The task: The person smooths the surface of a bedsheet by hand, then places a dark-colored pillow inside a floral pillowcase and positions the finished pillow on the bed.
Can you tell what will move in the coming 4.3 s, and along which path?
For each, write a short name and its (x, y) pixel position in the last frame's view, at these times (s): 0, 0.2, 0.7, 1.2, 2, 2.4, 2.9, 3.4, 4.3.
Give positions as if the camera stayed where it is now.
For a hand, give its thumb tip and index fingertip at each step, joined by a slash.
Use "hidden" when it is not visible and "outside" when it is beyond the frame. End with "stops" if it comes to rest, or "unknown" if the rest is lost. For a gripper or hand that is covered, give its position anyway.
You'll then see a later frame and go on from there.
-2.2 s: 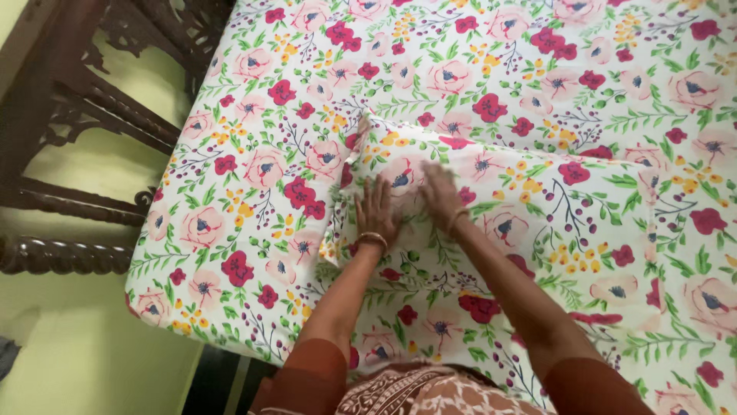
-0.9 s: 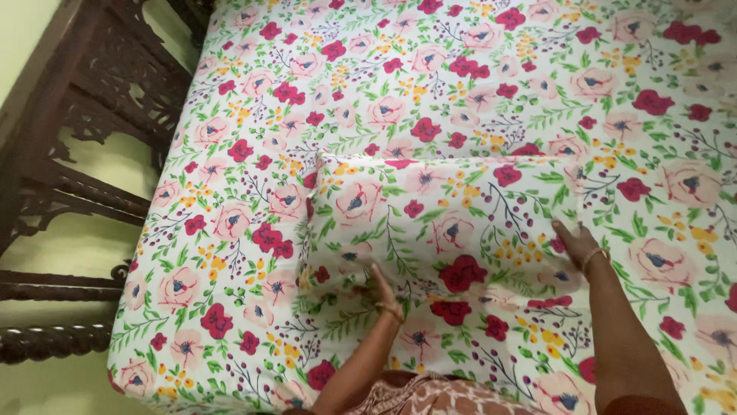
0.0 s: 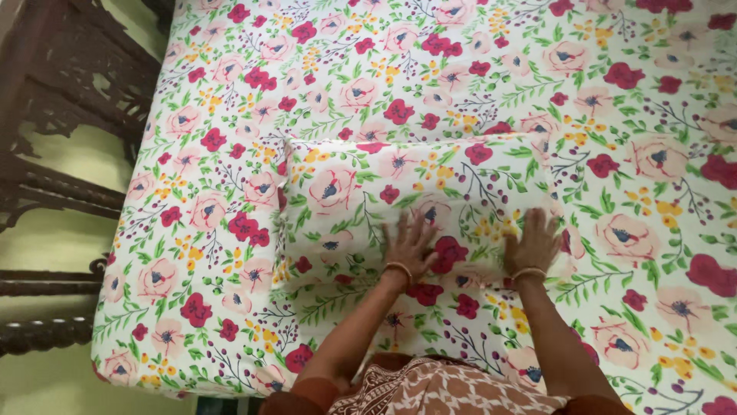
white floral pillow: (420, 213) (420, 213) (420, 213) (420, 213) (420, 213) (420, 213) (420, 213) (420, 213) (490, 129)
left hand: (429, 246)/(423, 216) (388, 238)/(377, 212) (369, 208)/(359, 188) (374, 199)/(364, 172) (376, 155)/(362, 133) (373, 156)/(362, 136) (321, 201)/(312, 179) (379, 303)/(391, 276) (406, 118)/(418, 114)
right hand: (509, 232)/(528, 209) (560, 240)/(568, 229) (377, 187)/(383, 159) (399, 178)/(409, 159) (422, 155)/(412, 135) (499, 144)/(515, 129) (506, 235)/(522, 215) (468, 295)/(474, 276) (602, 206)/(598, 196)

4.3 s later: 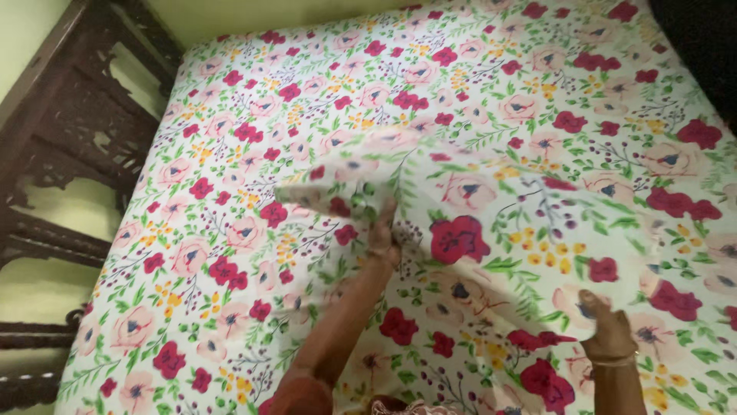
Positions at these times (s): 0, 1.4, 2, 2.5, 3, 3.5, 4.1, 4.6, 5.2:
left hand: (390, 202)/(403, 196) (367, 325)/(359, 299) (326, 322)/(321, 300) (136, 371)/(110, 360) (236, 290)/(245, 271) (115, 270)/(95, 254) (98, 271)/(68, 264) (136, 272)/(109, 263) (318, 342)/(315, 312)
right hand: (588, 295)/(583, 283) (437, 302)/(435, 291) outside (347, 239)/(371, 225) (178, 411)/(150, 409) (295, 157)/(321, 149) (184, 213)/(179, 200) (166, 414)/(142, 404) (316, 369)/(318, 344)

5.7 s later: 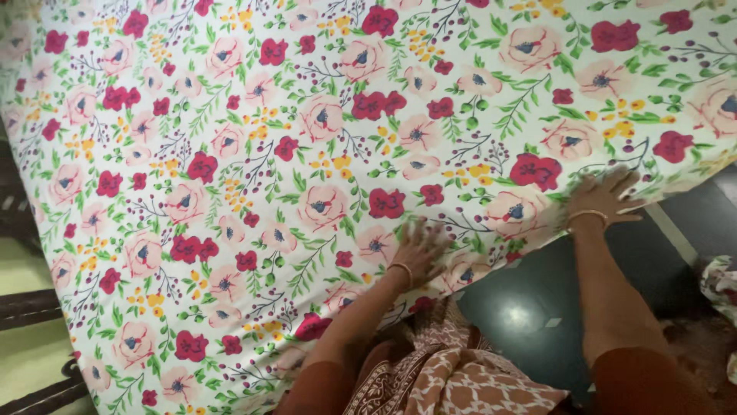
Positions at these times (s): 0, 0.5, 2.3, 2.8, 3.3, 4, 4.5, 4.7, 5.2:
dark brown leaf-print pillow: (697, 340) (697, 340) (716, 157) outside outside (446, 134) (427, 136) stops
white floral pillowcase: (722, 288) (722, 288) (697, 97) outside outside (504, 166) (500, 160) (482, 153) (281, 186)
left hand: (436, 257)/(434, 227) (460, 233)/(433, 189) (382, 236)/(356, 260) (520, 127)/(479, 81) (668, 250)/(669, 228) (471, 207)/(454, 192) (357, 194)/(362, 175) (320, 183)/(306, 166) (356, 226)/(329, 221)
right hand: (559, 172)/(586, 153) (569, 149)/(588, 121) (645, 167)/(651, 162) outside outside (474, 218)/(467, 211) (527, 41)/(528, 28) outside (315, 118)/(305, 112)

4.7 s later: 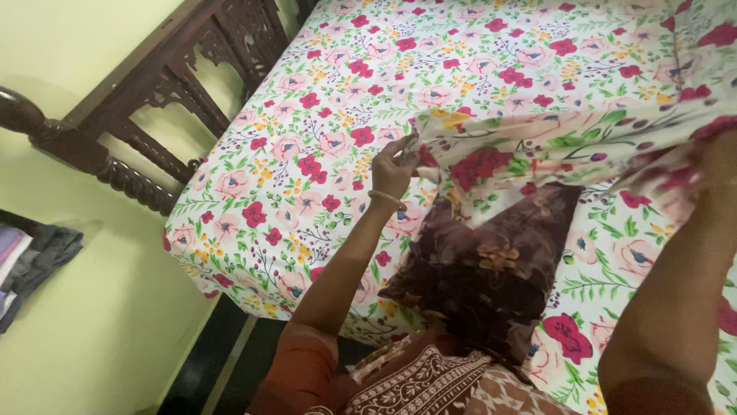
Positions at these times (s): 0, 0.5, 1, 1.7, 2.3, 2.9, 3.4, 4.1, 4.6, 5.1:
dark brown leaf-print pillow: (489, 254) (489, 254) (489, 254) (489, 254) (549, 220) (518, 240) (515, 247) (511, 258) (507, 223) (492, 204)
white floral pillowcase: (553, 150) (424, 129) (406, 147) (432, 62) (412, 146) (406, 137) (402, 124) (396, 98) (392, 116) (394, 113)
left hand: (415, 157)/(418, 140) (397, 231)/(384, 211) (438, 184)/(437, 176) (396, 102)/(390, 90) (390, 218)/(384, 218) (375, 192)/(382, 175) (381, 183)/(396, 160) (401, 158)/(414, 118) (365, 208)/(373, 185) (357, 181)/(361, 168)
right hand: (670, 88)/(686, 66) (449, 132)/(447, 125) (454, 209)/(454, 183) (493, 83)/(535, 70) (517, 206)/(526, 167) (458, 264)/(441, 254) unknown

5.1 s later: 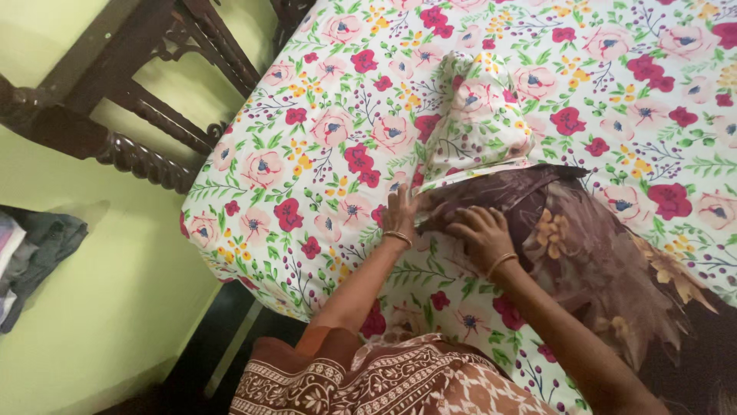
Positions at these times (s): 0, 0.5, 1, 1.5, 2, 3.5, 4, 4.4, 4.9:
dark brown leaf-print pillow: (587, 277) (618, 282) (622, 302) (636, 339) (658, 384) (667, 255) (567, 292) (560, 282) (565, 272)
white floral pillowcase: (478, 127) (486, 121) (484, 164) (473, 142) (466, 148) (674, 39) (600, 153) (607, 152) (612, 144)
left hand: (412, 208)/(420, 192) (482, 242)/(488, 212) (512, 252)/(520, 228) (546, 163)/(542, 150) (536, 169)/(525, 165) (633, 194)/(613, 144) (583, 206)/(587, 196) (567, 198)/(570, 191) (604, 168)/(610, 166)
right hand: (464, 241)/(448, 227) (466, 224)/(461, 197) (563, 209)/(583, 201) (583, 265)/(621, 246) (504, 248)/(534, 216) (727, 248)/outside (647, 272)/(689, 265) (626, 260)/(673, 255) (615, 248)/(641, 237)

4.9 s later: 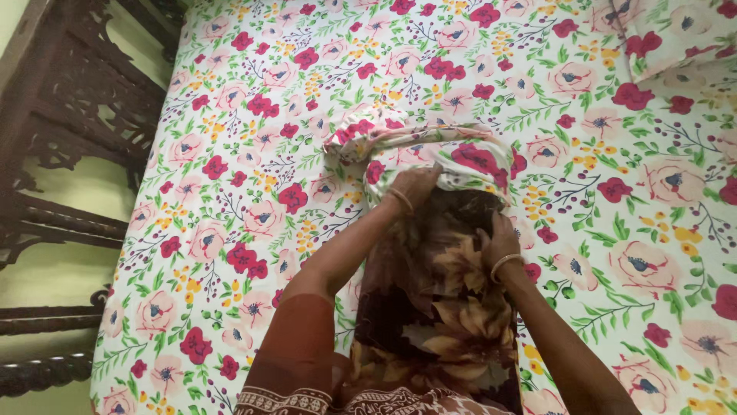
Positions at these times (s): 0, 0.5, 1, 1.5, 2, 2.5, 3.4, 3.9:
dark brown leaf-print pillow: (438, 282) (448, 280) (434, 275) (431, 286) (432, 302) (430, 295) (435, 290) (429, 282)
white floral pillowcase: (424, 156) (417, 154) (421, 168) (416, 201) (416, 215) (406, 197) (405, 172) (404, 176)
left hand: (430, 176)/(434, 171) (502, 194)/(500, 190) (476, 235)/(473, 228) (386, 274)/(384, 272) (365, 266)/(366, 257) (385, 258)/(379, 237) (382, 221)/(382, 216) (421, 215)/(417, 207)
right hand: (479, 230)/(491, 211) (465, 224)/(471, 209) (470, 204)/(474, 214) (452, 269)/(459, 266) (488, 263)/(488, 255) (461, 273)/(491, 237) (494, 293)/(495, 276) (400, 252)/(410, 223)

